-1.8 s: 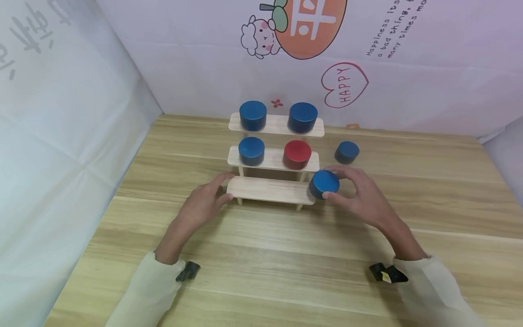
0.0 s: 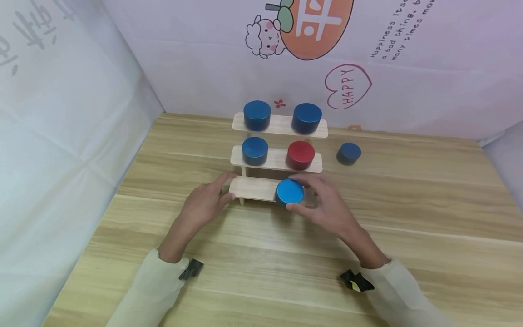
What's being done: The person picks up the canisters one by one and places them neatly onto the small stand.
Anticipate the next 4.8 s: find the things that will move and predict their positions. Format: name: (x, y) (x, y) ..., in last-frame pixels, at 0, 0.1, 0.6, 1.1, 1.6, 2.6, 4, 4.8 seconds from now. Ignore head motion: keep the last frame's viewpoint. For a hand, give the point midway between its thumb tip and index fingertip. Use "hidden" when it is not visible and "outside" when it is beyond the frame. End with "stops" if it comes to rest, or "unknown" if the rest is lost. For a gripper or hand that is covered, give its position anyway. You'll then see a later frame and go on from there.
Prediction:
blue round metal canister: (290, 193) (287, 192) (271, 191) (263, 189) (256, 186) (250, 185) stops
right hand: (295, 191) (290, 191) (275, 190) (267, 187) (259, 185) (254, 184) (284, 186) (320, 183)

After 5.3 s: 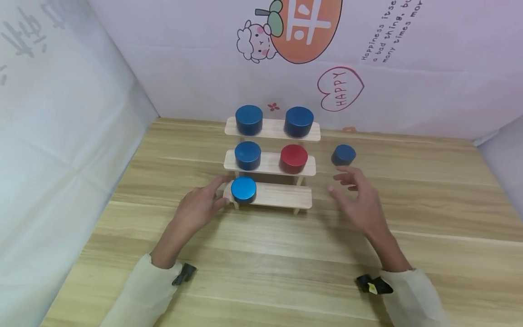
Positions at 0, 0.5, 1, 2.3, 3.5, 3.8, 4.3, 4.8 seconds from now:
right hand: (338, 177) (351, 170) (363, 160) (355, 154) (347, 152) (348, 151) (349, 151) (348, 156)

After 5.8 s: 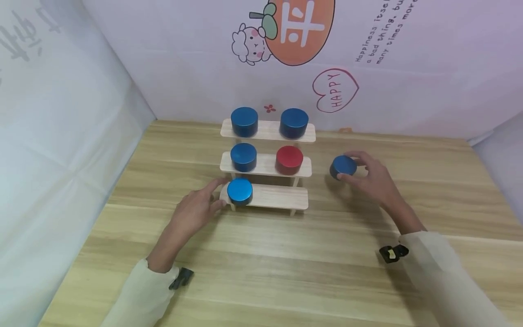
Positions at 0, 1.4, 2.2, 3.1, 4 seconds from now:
blue round metal canister: (343, 167) (339, 180) (334, 186) (322, 190) (304, 192)
right hand: (347, 163) (343, 177) (337, 183) (324, 187) (307, 191)

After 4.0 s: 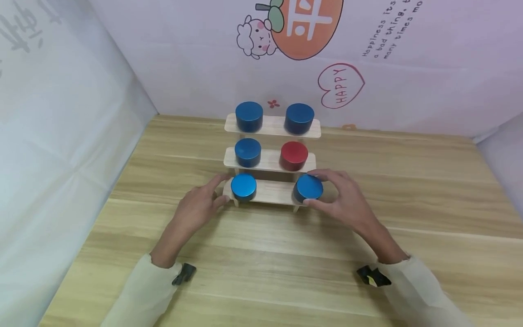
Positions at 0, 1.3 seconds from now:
blue round metal canister: (308, 189) (292, 190)
right hand: (311, 188) (296, 188)

